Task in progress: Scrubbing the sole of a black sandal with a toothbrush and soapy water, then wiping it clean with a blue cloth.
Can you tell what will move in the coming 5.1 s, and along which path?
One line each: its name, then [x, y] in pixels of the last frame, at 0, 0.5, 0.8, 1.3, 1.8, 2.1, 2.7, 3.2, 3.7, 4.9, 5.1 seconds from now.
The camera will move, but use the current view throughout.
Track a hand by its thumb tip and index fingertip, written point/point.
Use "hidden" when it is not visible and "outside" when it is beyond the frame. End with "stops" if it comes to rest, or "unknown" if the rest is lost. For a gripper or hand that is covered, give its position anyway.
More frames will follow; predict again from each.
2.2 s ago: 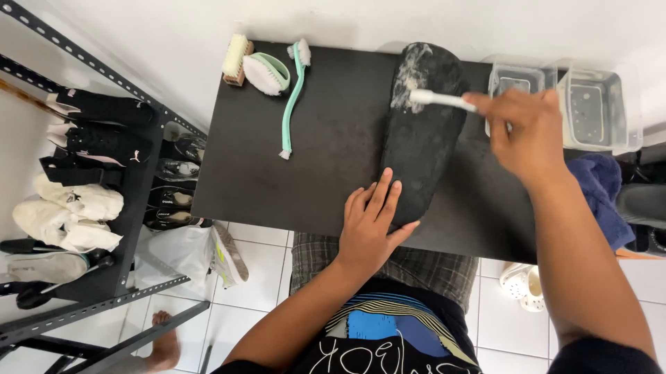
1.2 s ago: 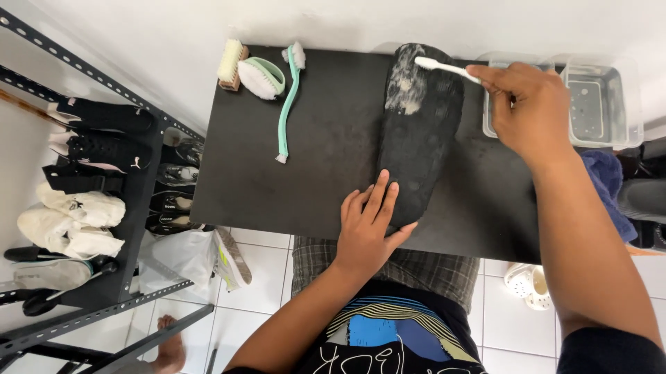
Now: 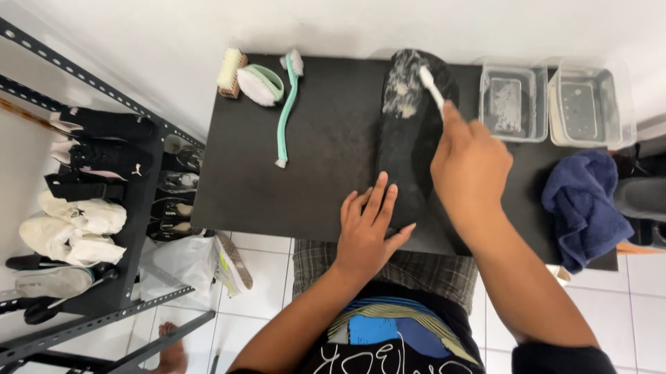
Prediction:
white toothbrush with green grip: [439, 101] [434, 95] [435, 91] [438, 90] [443, 94] [437, 95] [440, 102] [451, 95] [445, 89] [452, 93] [448, 80]
left hand: [411, 221]/[396, 185] [411, 222]/[396, 185] [411, 222]/[396, 186] [412, 221]/[396, 185] [428, 216]/[410, 179] [422, 214]/[425, 172] [423, 209]/[422, 170] [420, 208]/[423, 170] [420, 208]/[423, 169] [427, 212]/[422, 176] [426, 211]/[421, 175]
right hand: [451, 129]/[447, 108] [445, 122]/[442, 102] [446, 117]/[445, 98] [450, 116]/[448, 97] [451, 122]/[451, 102] [445, 125]/[445, 103] [451, 127]/[449, 105] [460, 116]/[457, 97] [455, 110]/[452, 90] [463, 114]/[457, 96] [457, 104]/[453, 83]

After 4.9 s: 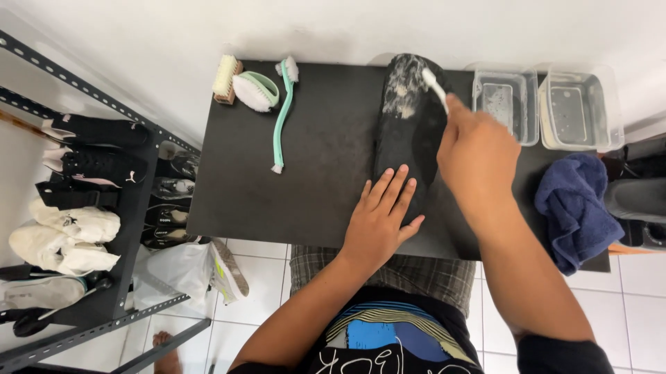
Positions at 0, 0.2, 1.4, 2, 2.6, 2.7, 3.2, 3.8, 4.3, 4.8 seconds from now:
white toothbrush with green grip: [443, 99] [440, 86] [449, 98] [453, 101] [455, 117] [456, 111] [457, 113] [460, 110] [461, 122] [463, 113]
right hand: [454, 119]/[449, 101] [449, 110]/[445, 89] [465, 122]/[455, 101] [472, 100]/[470, 112] [468, 118]/[466, 125] [472, 108]/[468, 119] [472, 111]/[471, 122] [473, 107]/[476, 124] [476, 123]/[475, 139] [477, 117]/[474, 129]

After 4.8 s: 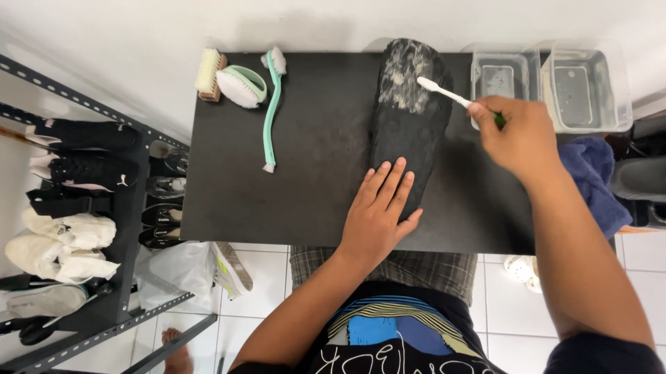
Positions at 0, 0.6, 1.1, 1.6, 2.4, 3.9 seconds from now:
white toothbrush with green grip: [460, 101] [455, 97] [450, 92] [453, 85] [440, 130] [454, 126]
right hand: [475, 104]/[472, 117] [460, 108]/[463, 115] [452, 103]/[455, 110] [457, 96]/[461, 104] [445, 144]/[446, 140] [460, 140]/[465, 148]

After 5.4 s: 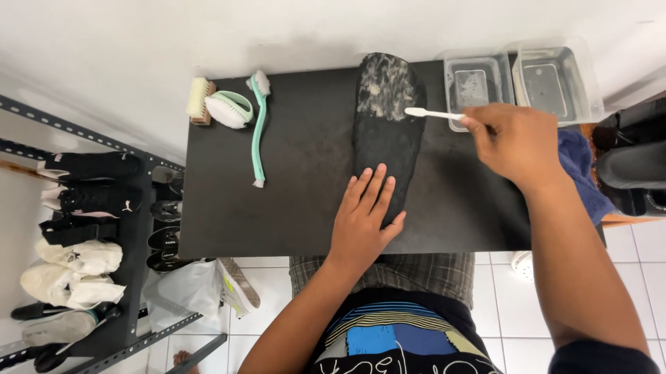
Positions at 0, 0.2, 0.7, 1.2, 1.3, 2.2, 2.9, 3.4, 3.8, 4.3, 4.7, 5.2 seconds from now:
white toothbrush with green grip: [450, 116] [450, 126] [451, 105] [437, 93] [432, 85] [437, 131] [439, 141] [442, 122] [442, 125] [438, 126] [436, 119] [436, 117]
right hand: [468, 116]/[464, 118] [467, 128]/[465, 124] [465, 108]/[463, 105] [443, 102]/[445, 102] [437, 94]/[437, 96] [442, 143]/[446, 142] [449, 156]/[447, 154] [447, 136]/[449, 135] [448, 137]/[450, 136] [439, 138]/[447, 136] [442, 135]/[447, 130] [445, 131]/[446, 123]

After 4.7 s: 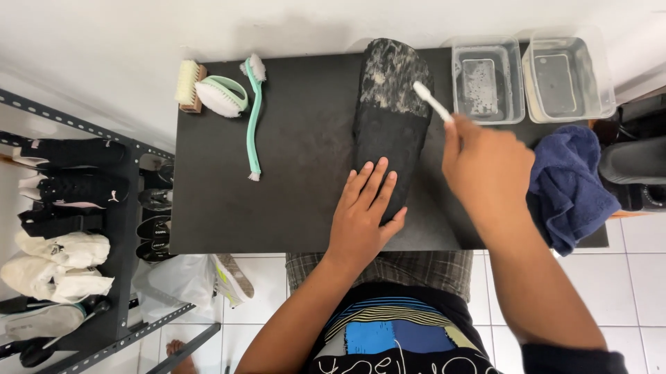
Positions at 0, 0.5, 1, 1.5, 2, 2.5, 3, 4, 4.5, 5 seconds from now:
white toothbrush with green grip: [443, 113] [443, 111] [450, 111] [458, 107] [456, 95] [455, 115] [451, 105] [453, 115] [455, 106] [459, 80]
right hand: [449, 130]/[454, 125] [453, 125]/[453, 117] [473, 111]/[467, 104] [482, 103]/[476, 103] [476, 93]/[468, 87] [474, 118]/[469, 111] [470, 106]/[465, 102] [471, 118]/[467, 114] [475, 108]/[472, 104] [478, 87]/[471, 88]

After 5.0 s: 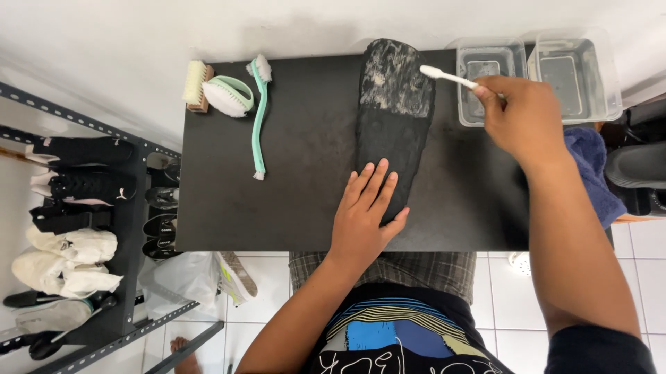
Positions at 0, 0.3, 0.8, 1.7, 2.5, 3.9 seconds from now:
white toothbrush with green grip: [463, 82] [456, 124] [459, 107] [459, 110] [448, 77] [434, 99]
right hand: [481, 89]/[475, 90] [475, 133]/[467, 130] [472, 120]/[468, 118] [475, 120]/[470, 116] [451, 89]/[454, 88] [436, 115]/[441, 109]

